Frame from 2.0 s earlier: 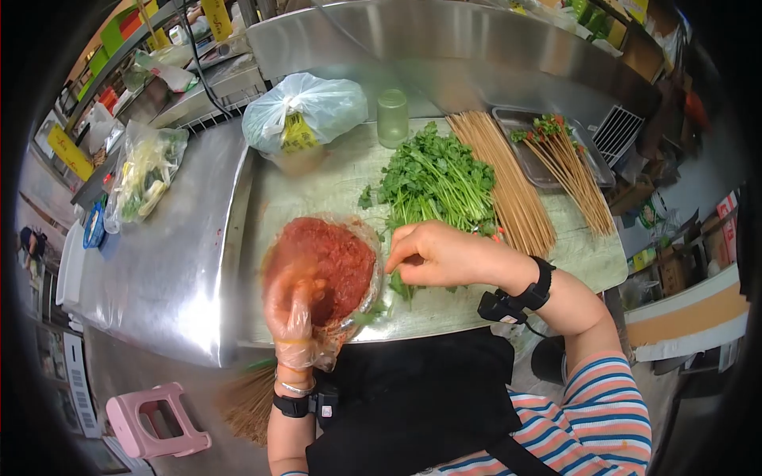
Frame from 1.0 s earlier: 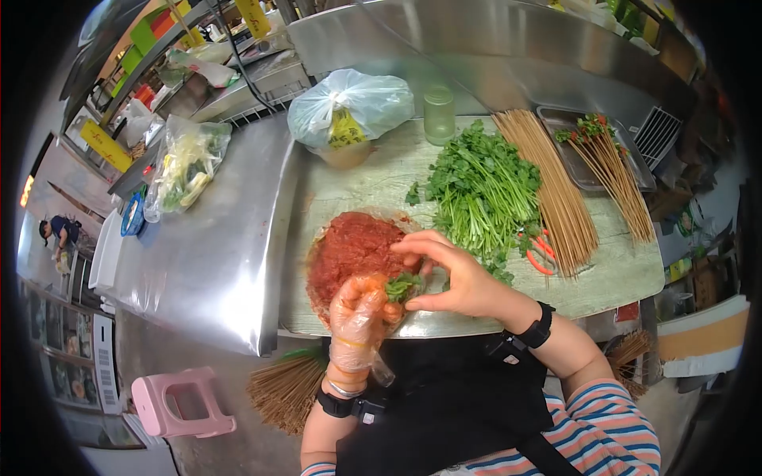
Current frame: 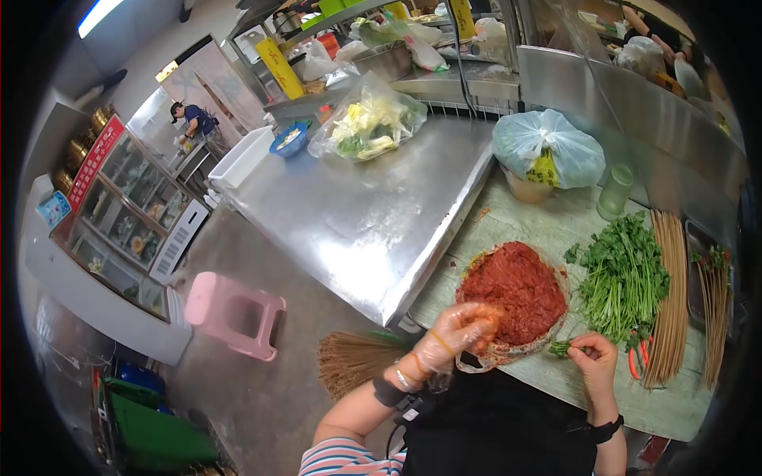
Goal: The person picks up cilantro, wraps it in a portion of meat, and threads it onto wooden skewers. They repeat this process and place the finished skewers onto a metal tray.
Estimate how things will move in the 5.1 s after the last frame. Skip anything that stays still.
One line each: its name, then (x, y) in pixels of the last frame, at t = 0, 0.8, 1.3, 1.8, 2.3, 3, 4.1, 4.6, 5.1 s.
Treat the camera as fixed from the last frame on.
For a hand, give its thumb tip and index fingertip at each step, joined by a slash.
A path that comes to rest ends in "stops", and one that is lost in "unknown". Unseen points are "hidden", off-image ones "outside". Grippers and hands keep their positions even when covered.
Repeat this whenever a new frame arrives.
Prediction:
cilantro sprig: (561, 349) (563, 353) (562, 353) (561, 352) (561, 353) (561, 353) (541, 332) (541, 311) (543, 310)
portion of red meat: hidden hidden hidden hidden (493, 296) (501, 295) (527, 328) (528, 314) (528, 307)
left hand: (493, 323)/(501, 315) (505, 325)/(511, 311) (501, 313)/(509, 304) (489, 299)/(492, 293) (492, 306)/(499, 296) (502, 287)/(505, 287) (532, 331)/(539, 322) (526, 314)/(530, 303) (527, 316)/(533, 303)
right hand: (569, 353)/(575, 347) (571, 363)/(575, 357) (571, 361)/(574, 357) (569, 361)/(573, 356) (570, 360)/(573, 357) (569, 361)/(572, 356) (548, 333)/(552, 327) (675, 285)/(676, 284) (680, 303)/(683, 310)

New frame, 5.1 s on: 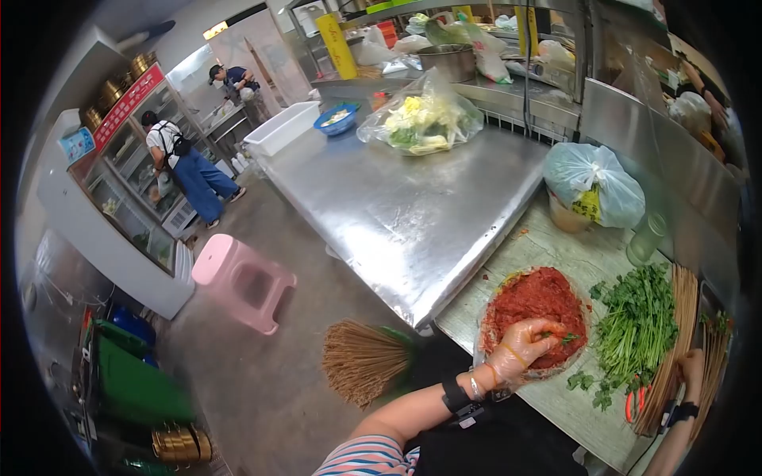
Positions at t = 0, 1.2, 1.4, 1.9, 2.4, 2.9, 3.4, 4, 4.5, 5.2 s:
cilantro sprig: (569, 339) (566, 330) (566, 331) (568, 329) (564, 334) (556, 316) (553, 310) (549, 305) (558, 313) (725, 289)
portion of red meat: (556, 334) (554, 331) (555, 333) (557, 333) (553, 338) (548, 325) (545, 321) (541, 315) (549, 322) (720, 291)
pair of wooden skewers: hidden (649, 356) (653, 345) (662, 338) (669, 323) (667, 352) (640, 397) (596, 436) (569, 454) (719, 356)
left hand: (554, 342)/(561, 331) (552, 333)/(557, 323) (553, 334)/(557, 325) (555, 337)/(559, 325) (550, 336)/(558, 332) (541, 325)/(547, 314) (539, 320)/(545, 309) (539, 318)/(543, 306) (550, 323)/(553, 308) (534, 307)/(535, 288)
right hand: (682, 359)/(684, 366) (635, 346)/(618, 346) (635, 329)/(618, 332) (624, 325)/(608, 331) (624, 322)/(609, 330) (635, 339)/(619, 340) (610, 360)/(596, 358) (566, 366)/(568, 356) (559, 350)/(564, 341) unknown

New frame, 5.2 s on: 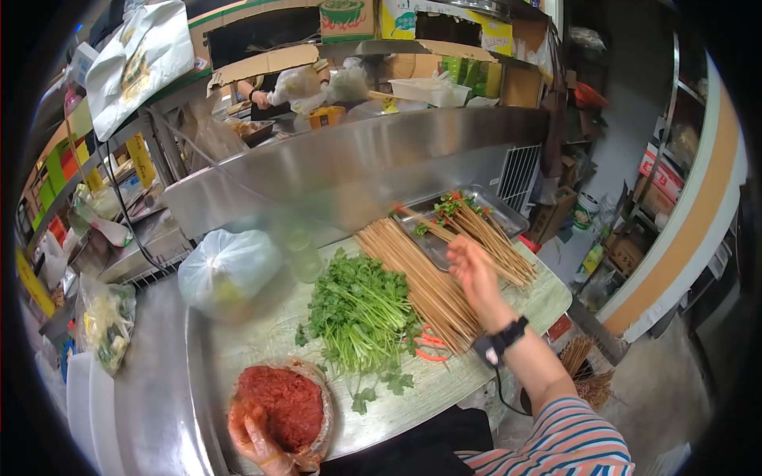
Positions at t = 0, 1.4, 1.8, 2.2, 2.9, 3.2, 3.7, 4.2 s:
cilantro sprig: hidden (349, 244) (343, 258) (341, 272) (329, 419) (319, 423) (296, 414) (341, 438)
left hand: (248, 418)/(237, 404) (254, 418)/(250, 407) (255, 418)/(251, 407) (256, 418)/(251, 408) (306, 419)/(298, 407) (314, 424)/(314, 416) (281, 430)/(276, 419) (294, 453)/(289, 444)
right hand: (472, 246)/(459, 239) (368, 257)/(363, 255) (363, 280)/(358, 273) (358, 281)/(351, 279) (308, 408)/(303, 396) (294, 416)/(288, 405) (316, 415)/(295, 391) (347, 429)/(345, 425)

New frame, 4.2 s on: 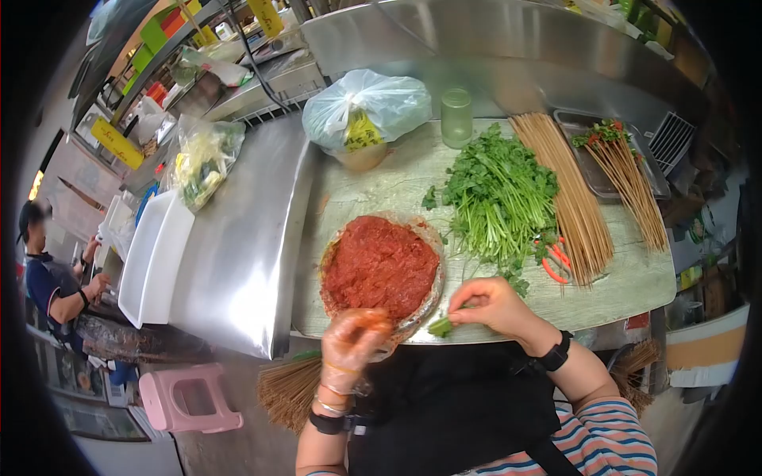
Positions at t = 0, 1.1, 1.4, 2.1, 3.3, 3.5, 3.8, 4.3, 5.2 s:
cilantro sprig: (442, 326) (461, 326) (461, 326) (460, 326) (401, 313) (395, 298) (406, 282) (405, 275) (368, 261)
portion of red meat: hidden hidden (356, 284) (331, 273) (372, 293) (384, 304) (389, 292) (387, 285) (365, 280)
left hand: (381, 328)/(380, 316) (368, 295)/(367, 285) (347, 288)/(352, 290) (334, 282)/(333, 271) (373, 290)/(387, 290) (393, 307)/(397, 293) (390, 296)/(389, 282) (383, 286)/(384, 273) (353, 283)/(347, 272)
right hand: (454, 318)/(453, 313) (472, 322)/(474, 315) (471, 321)/(473, 315) (472, 321)/(472, 315) (424, 308)/(422, 299) (415, 297)/(413, 289) (420, 284)/(420, 271) (574, 199)/(581, 198) (457, 249)/(453, 245)

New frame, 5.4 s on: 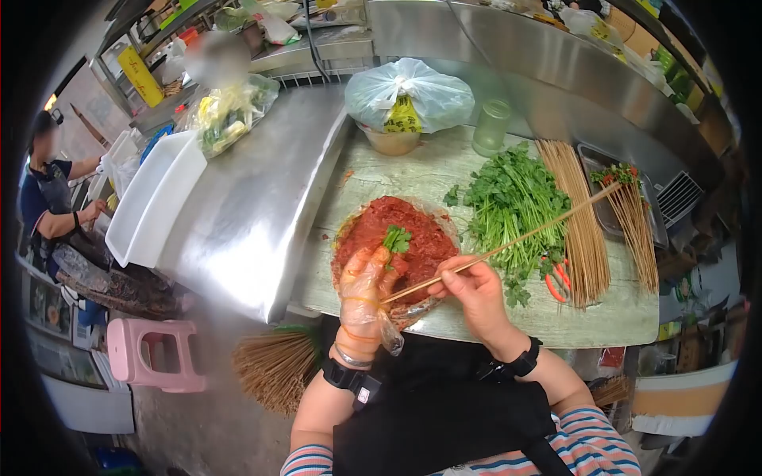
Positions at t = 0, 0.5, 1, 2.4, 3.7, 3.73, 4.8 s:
cilantro sprig: (396, 239) (425, 253) (432, 256) (399, 234) (395, 228) (397, 229) (402, 232)
portion of red meat: (389, 257) (408, 260) (413, 260) (394, 251) stops
pair of wooden skewers: (500, 249) (549, 243) (527, 226) (525, 277) (506, 354) (505, 354) (480, 353)
left hand: (380, 254)/(377, 236) (402, 262)/(407, 251) (408, 268)/(412, 248) (380, 257)/(385, 244) (385, 251)/(386, 239) stops
right hand: (449, 273)/(443, 268) (503, 227)/(483, 235) (490, 217)/(474, 233) (470, 258)/(452, 264) (422, 289)/(426, 253) (421, 290)/(426, 252) (426, 295)/(418, 274)

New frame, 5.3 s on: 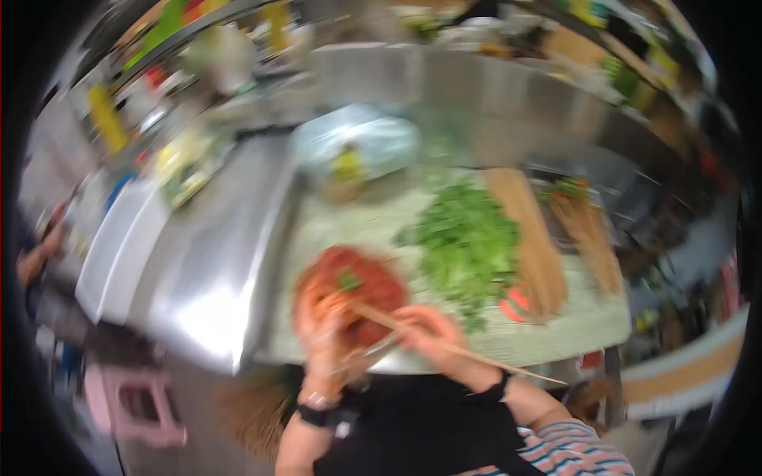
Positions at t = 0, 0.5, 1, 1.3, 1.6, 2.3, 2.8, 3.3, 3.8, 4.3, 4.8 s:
cilantro sprig: (349, 281) (559, 159) hidden hidden hidden hidden hidden hidden hidden hidden hidden
portion of red meat: (344, 299) (552, 167) hidden hidden hidden hidden hidden hidden hidden hidden hidden
pair of wooden skewers: (454, 349) (587, 221) hidden hidden hidden hidden hidden hidden hidden hidden hidden
cilantro sprig: hidden hidden hidden hidden hidden (490, 217) (481, 223) (484, 224) (485, 223) (422, 315) (389, 316)
left hand: (339, 305)/(321, 279) (322, 302)/(299, 272) (327, 298)/(308, 275) (332, 303)/(316, 280) (334, 304)/(320, 281) (331, 304)/(321, 282) (331, 305)/(321, 283) (332, 304)/(323, 284) (334, 305)/(325, 285) (360, 311)/(358, 298) (392, 329)/(393, 321)
right hand: (404, 332)/(395, 314) (606, 245)/(597, 231) (570, 223)/(563, 222) (492, 227)/(492, 227) (472, 231)/(478, 230) (493, 220)/(497, 220) (484, 225)/(487, 230) (493, 233)/(489, 229) (495, 233)/(488, 231) (440, 303)/(434, 294) (409, 326)/(409, 318)

